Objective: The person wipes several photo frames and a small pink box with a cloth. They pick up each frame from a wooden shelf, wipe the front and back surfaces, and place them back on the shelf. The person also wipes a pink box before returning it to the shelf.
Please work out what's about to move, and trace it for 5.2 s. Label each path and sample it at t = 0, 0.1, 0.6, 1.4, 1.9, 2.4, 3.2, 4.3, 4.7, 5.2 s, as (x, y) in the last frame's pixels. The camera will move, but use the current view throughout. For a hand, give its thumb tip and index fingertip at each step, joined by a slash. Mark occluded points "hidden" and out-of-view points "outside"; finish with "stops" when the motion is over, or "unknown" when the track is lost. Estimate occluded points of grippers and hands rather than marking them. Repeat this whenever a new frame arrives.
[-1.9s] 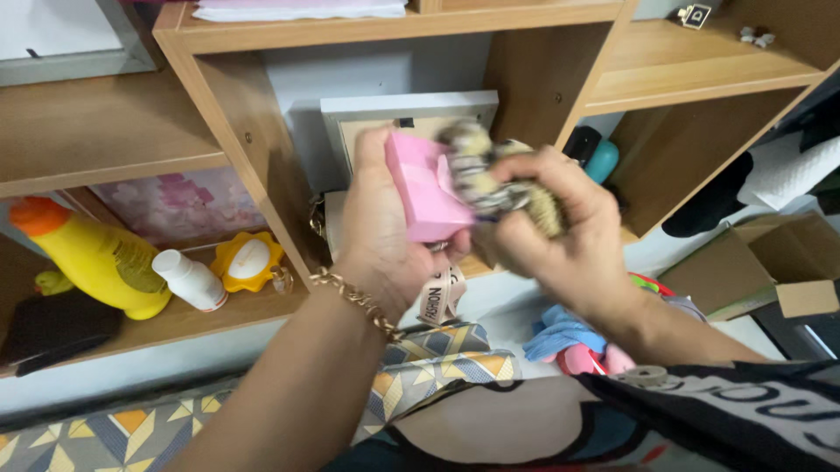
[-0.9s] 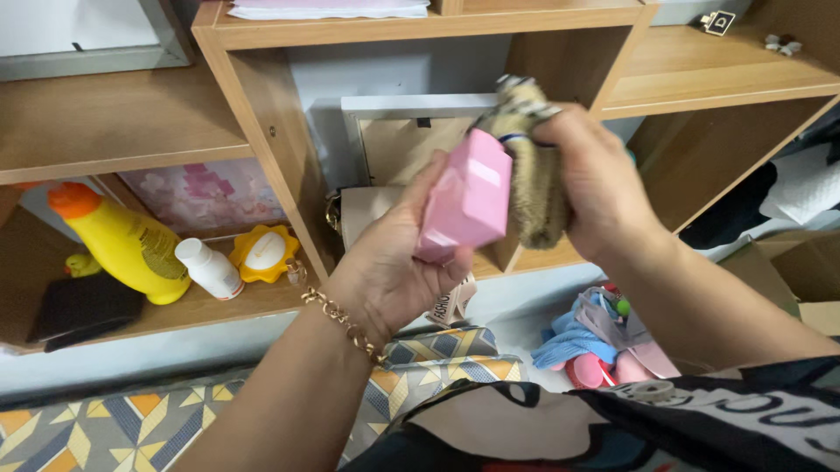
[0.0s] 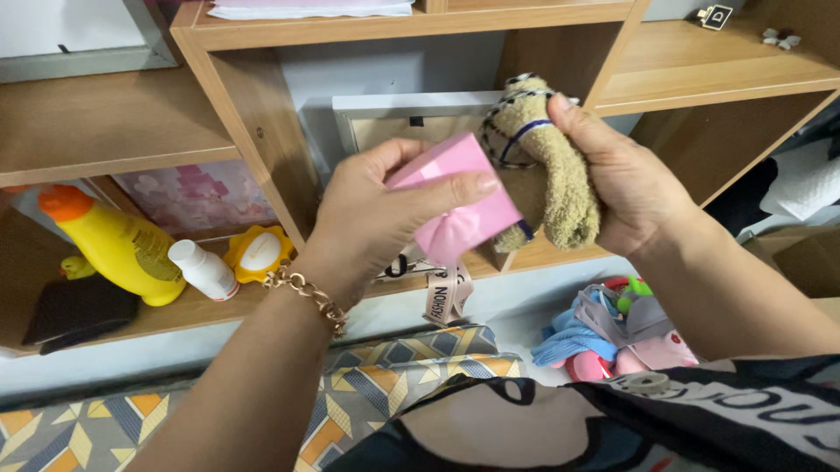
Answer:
small pink gift box: (457, 199) (441, 183) (414, 181) (437, 167) (464, 190) (455, 180) (508, 155) (571, 156) (604, 90) outside
tan cleaning cloth: (541, 164) (539, 159) (473, 154) (529, 163) (520, 158) (538, 148) (624, 168) outside stops
left hand: (472, 190)/(452, 170) (464, 202)/(444, 156) (450, 198)/(424, 142) (495, 202)/(406, 122) (498, 231)/(441, 137) (494, 230)/(435, 140) (486, 155)/(492, 152) (513, 133)/(537, 186) (591, 176)/(509, 81) (623, 12)/outside
right hand: (553, 100)/(512, 120) (546, 98)/(517, 110) (462, 144)/(469, 121) (517, 130)/(513, 114) (477, 141)/(479, 126) (493, 128)/(495, 124) (620, 112)/(607, 117) (596, 176)/(565, 116) (637, 125)/(590, 83) outside

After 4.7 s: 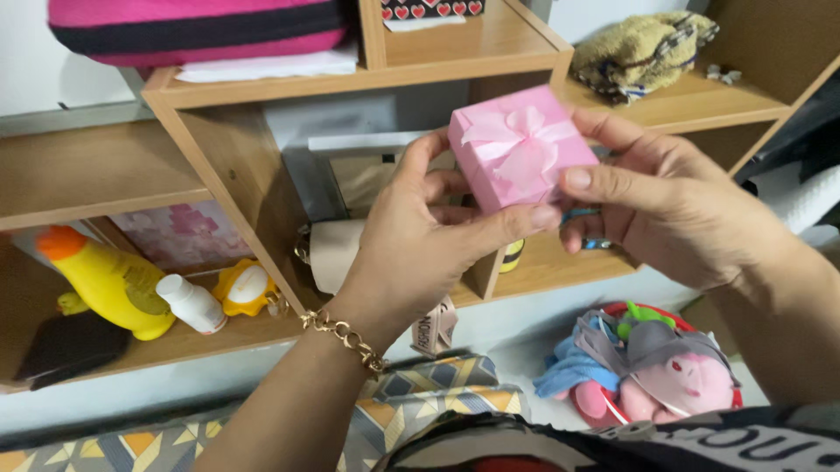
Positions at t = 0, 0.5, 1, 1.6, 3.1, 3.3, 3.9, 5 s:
small pink gift box: (522, 149) outside outside stops
tan cleaning cloth: (640, 55) (640, 55) (640, 55) (776, 80) (784, 88) (617, 86) (608, 81) outside
silver photo frame with gold trim: (617, 16) (617, 16) (617, 16) (617, 16) (617, 16) (617, 16) (617, 16) outside
left hand: (534, 218)/(470, 132) (543, 81)/(514, 19) (549, 84)/(537, 40) outside outside (488, 17)/(487, 19) (502, 28)/(515, 40) outside
right hand: (579, 170)/(541, 132) outside outside (708, 97)/(740, 70) (703, 107)/(725, 82) (596, 107)/(615, 70) (609, 126)/(624, 87) (762, 189)/(768, 174)

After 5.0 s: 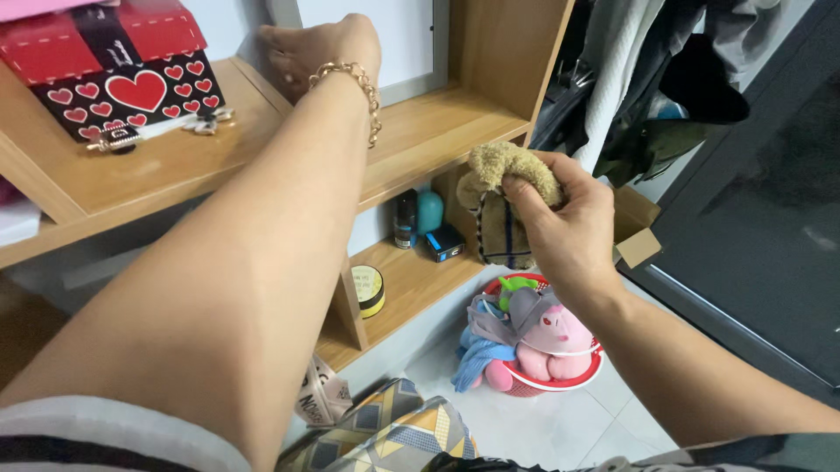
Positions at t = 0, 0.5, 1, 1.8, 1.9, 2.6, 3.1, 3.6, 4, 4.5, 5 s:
tan cleaning cloth: (507, 194) (520, 190) (523, 165) (510, 175) (512, 190) (453, 276) (556, 159) (612, 159) (674, 157) (653, 267) (785, 271)
silver photo frame with gold trim: (374, 33) (412, 45) (492, 196) (513, 241) (489, 228) (494, 234) (483, 265) (509, 258) (517, 230) (494, 150) (602, 171)
left hand: (347, 27)/(259, 34) (406, 28)/(354, 23) (421, 140)/(414, 118) (418, 196)/(429, 202) (393, 190)/(411, 197) (414, 175)/(414, 176) (460, 260)/(432, 224) (474, 258)/(453, 233) (460, 218)/(440, 208) (416, 139)/(403, 139) (554, 241)/(484, 195)
right hand: (509, 181)/(511, 165) (530, 165)/(527, 153) (532, 150)/(552, 108) (518, 160)/(509, 127) (522, 179)/(513, 150) (466, 270)/(452, 212) (536, 83)/(534, 102) (597, 89)/(588, 104) (698, 98)/(656, 96) (632, 197)/(604, 206) (750, 233)/(757, 216)

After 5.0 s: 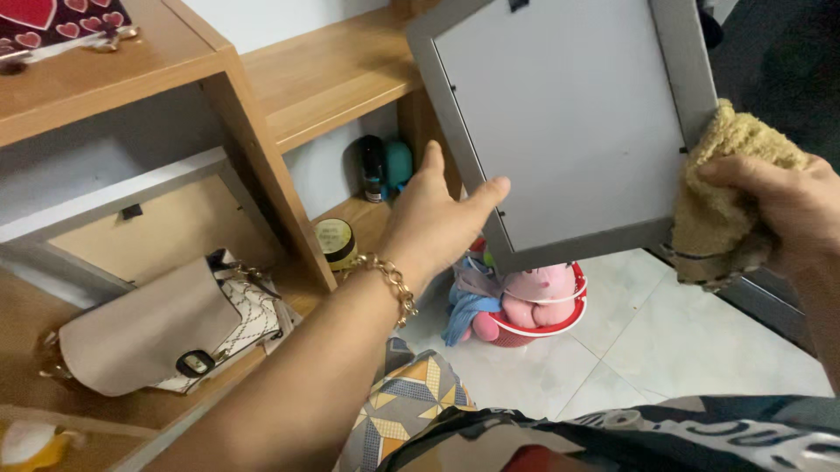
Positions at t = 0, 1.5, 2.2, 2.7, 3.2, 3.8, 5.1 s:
tan cleaning cloth: (728, 194) (516, 241) (546, 202) (510, 235) (489, 146) (517, 229) (525, 228)
silver photo frame with gold trim: (564, 118) (490, 255) (498, 250) (476, 256) (466, 265) (462, 262) (465, 197)
left hand: (507, 183)/(441, 145) (522, 267)/(475, 163) (522, 294)/(465, 159) (517, 288)/(494, 171) (509, 300)/(488, 200) (479, 305)/(489, 265) (501, 241)/(492, 162)
right hand: (707, 170)/(716, 156) (512, 239)/(487, 257) (544, 172)/(517, 183) (507, 247)/(470, 249) (486, 167)/(468, 167) (515, 237)/(517, 230) (525, 236)/(514, 220)

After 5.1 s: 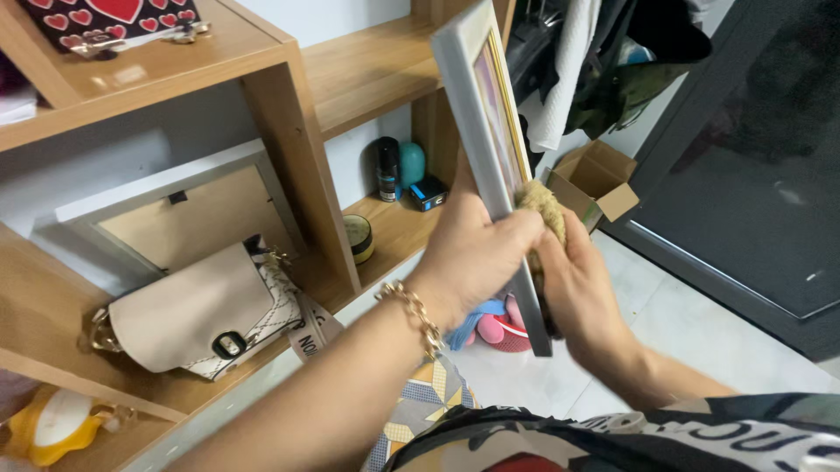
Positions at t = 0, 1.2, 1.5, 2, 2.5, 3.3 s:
tan cleaning cloth: (543, 216) (543, 136) (545, 162) (570, 239) (516, 149) (370, 44)
silver photo frame with gold trim: (496, 177) (526, 234) (522, 252) (486, 125) (499, 5) outside
left hand: (533, 216)/(520, 145) (558, 267)/(540, 178) (543, 288)/(534, 214) (520, 178)/(483, 89) (527, 9)/outside outside
right hand: (545, 223)/(532, 210) (549, 153)/(550, 127) (546, 148)/(533, 154) (562, 240)/(574, 208) (471, 154)/(500, 129) (327, 77)/(362, 42)

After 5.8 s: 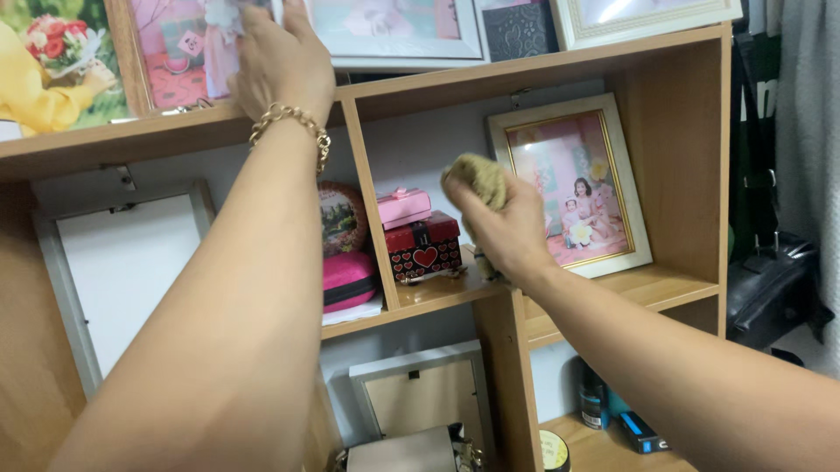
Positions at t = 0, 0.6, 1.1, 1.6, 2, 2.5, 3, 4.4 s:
tan cleaning cloth: (476, 186) (786, 320) (728, 353) (816, 410) (823, 391) (808, 389) (815, 377) outside
white photo frame: (387, 26) (779, 230) (695, 385) (751, 423) outside outside (793, 438) outside
left hand: (293, 2)/(276, 21) (666, 226)/(641, 202) (720, 372)/(690, 320) (779, 404)/(769, 375) (787, 444)/(767, 403) (788, 446)/(768, 416) (821, 426)/(783, 403) outside
right hand: (451, 182)/(453, 180) outside/(820, 216) (738, 371)/(732, 354) (803, 451)/(795, 421) (807, 403)/(780, 404) (799, 407)/(776, 397) (796, 401)/(774, 406) outside

